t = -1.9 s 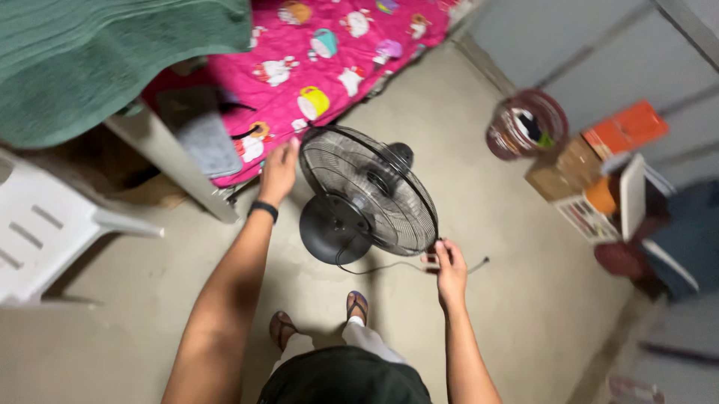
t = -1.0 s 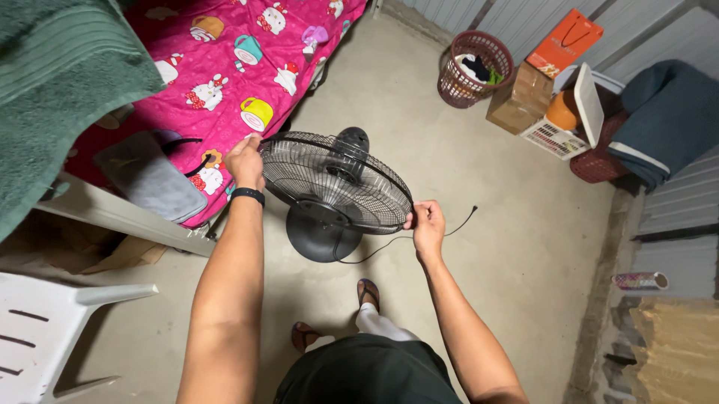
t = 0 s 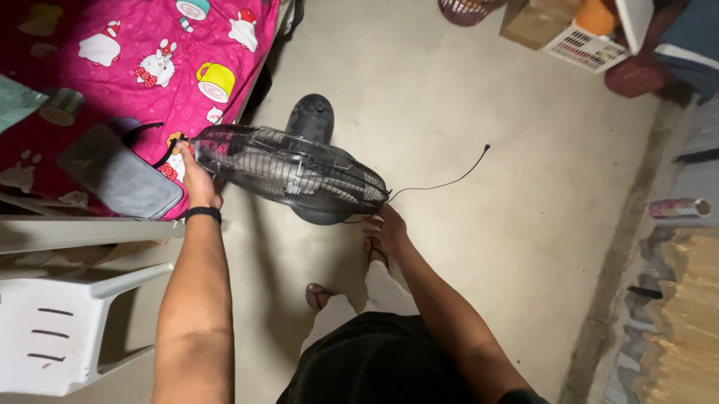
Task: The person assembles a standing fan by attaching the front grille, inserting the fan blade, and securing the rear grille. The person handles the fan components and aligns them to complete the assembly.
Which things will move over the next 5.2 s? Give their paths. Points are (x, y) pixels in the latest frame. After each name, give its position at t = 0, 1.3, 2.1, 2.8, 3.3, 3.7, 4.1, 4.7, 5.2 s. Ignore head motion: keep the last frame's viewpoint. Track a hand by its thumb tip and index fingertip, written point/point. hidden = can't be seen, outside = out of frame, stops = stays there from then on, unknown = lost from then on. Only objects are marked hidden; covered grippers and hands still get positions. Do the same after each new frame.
black standing fan: (301, 160) (323, 177) (325, 173) (314, 170) (293, 149) (296, 143) (298, 143) (302, 141) (301, 138)
round black front fan grille: (286, 183) (310, 203) (314, 195) (299, 191) (265, 167) (280, 163) (283, 163) stops
left hand: (177, 145)/(201, 143) (232, 175)/(237, 177) (237, 176)/(242, 175) (215, 174)/(231, 165) (205, 144)/(186, 143) (277, 124)/(204, 105) (277, 127)/(206, 112) (273, 127)/(208, 118) (266, 135)/(208, 131)
right hand: (384, 208)/(372, 204) (380, 207)/(376, 204) (374, 199)/(373, 193) (376, 199)/(369, 194) (358, 203)/(350, 192) (355, 193)/(345, 185) (353, 194)/(348, 185) (367, 193)/(358, 185) (371, 198)/(365, 183)

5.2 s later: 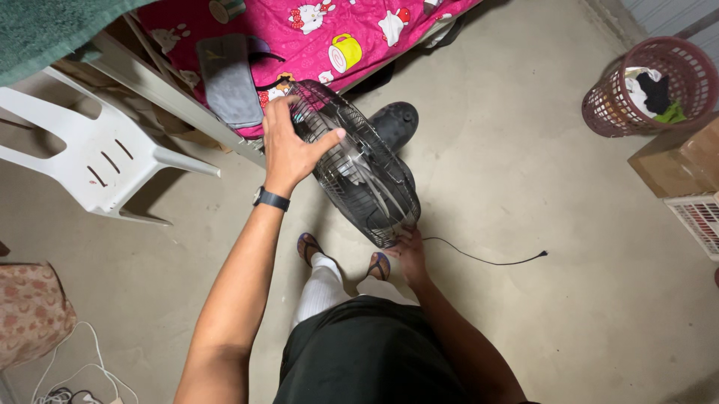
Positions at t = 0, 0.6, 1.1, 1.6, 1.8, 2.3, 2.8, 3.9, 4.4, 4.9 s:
black standing fan: (373, 151) (397, 150) stops
round black front fan grille: (343, 168) (349, 166) (319, 187) (295, 235) (289, 250) (234, 302) (227, 291) hidden hidden (218, 287)
left hand: (341, 133)/(296, 100) (354, 115)/(308, 81) (295, 129)/(265, 117) (248, 234)/(228, 219) (249, 264)/(226, 247) (231, 312)/(217, 303) (234, 334)/(223, 328) unknown
right hand: (399, 242)/(403, 225) (395, 242)/(393, 235) (394, 243)/(387, 237) (391, 252)/(384, 249) (385, 256)/(380, 256) (354, 285)/(354, 283) (341, 290)/(344, 282) (345, 310)/(348, 308) (345, 312)/(347, 310) (344, 326)/(347, 324)

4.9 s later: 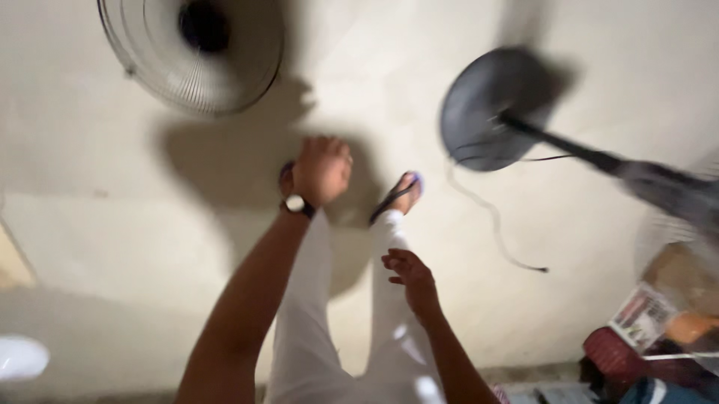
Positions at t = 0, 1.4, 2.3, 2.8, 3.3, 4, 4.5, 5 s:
black standing fan: (595, 159) (698, 201) (686, 199) (689, 199) (693, 200) stops
small whitish blade locking cap: hidden outside (718, 263) (675, 232) outside outside outside outside
left hand: (344, 170)/(344, 165) outside (697, 267)/(703, 243) (677, 234)/(664, 215) outside outside outside outside
right hand: (395, 260)/(390, 252) outside outside outside outside outside outside outside

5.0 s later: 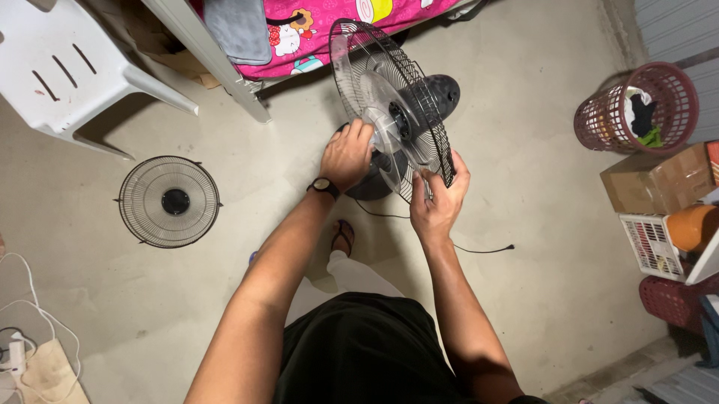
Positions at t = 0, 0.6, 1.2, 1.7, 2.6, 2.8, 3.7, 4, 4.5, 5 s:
left hand: (372, 146)/(370, 132) (371, 145)/(368, 131) (368, 133)/(361, 124) (372, 143)/(365, 131) (368, 130)/(359, 124) (368, 133)/(364, 129) (369, 134)/(363, 132) (372, 144)/(370, 132) (371, 134)/(366, 131) (367, 132)/(363, 135)

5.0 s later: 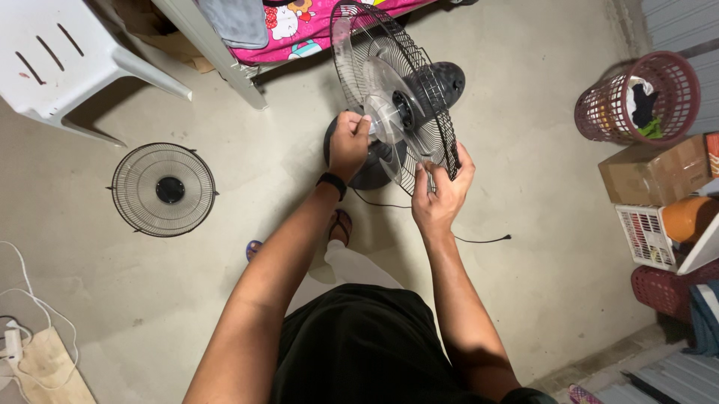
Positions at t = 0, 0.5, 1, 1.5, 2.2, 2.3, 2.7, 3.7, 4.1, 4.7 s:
left hand: (368, 121)/(363, 124) (372, 136)/(367, 125) (369, 120)/(365, 123) (368, 128)/(361, 121) (370, 130)/(366, 119) (370, 134)/(366, 118) (369, 123)/(368, 122) (370, 134)/(368, 121) (377, 120)/(361, 105) (374, 135)/(371, 121)

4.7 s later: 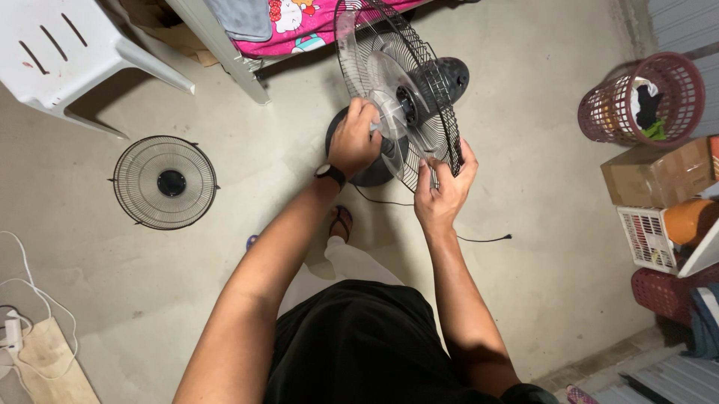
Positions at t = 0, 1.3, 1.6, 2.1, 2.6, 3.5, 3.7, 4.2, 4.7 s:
left hand: (377, 133)/(375, 118) (376, 134)/(370, 108) (372, 121)/(364, 101) (372, 132)/(373, 108) (371, 122)/(364, 105) (371, 130)/(373, 106) (371, 128)/(372, 106) (376, 138)/(366, 108) (371, 131)/(366, 115)

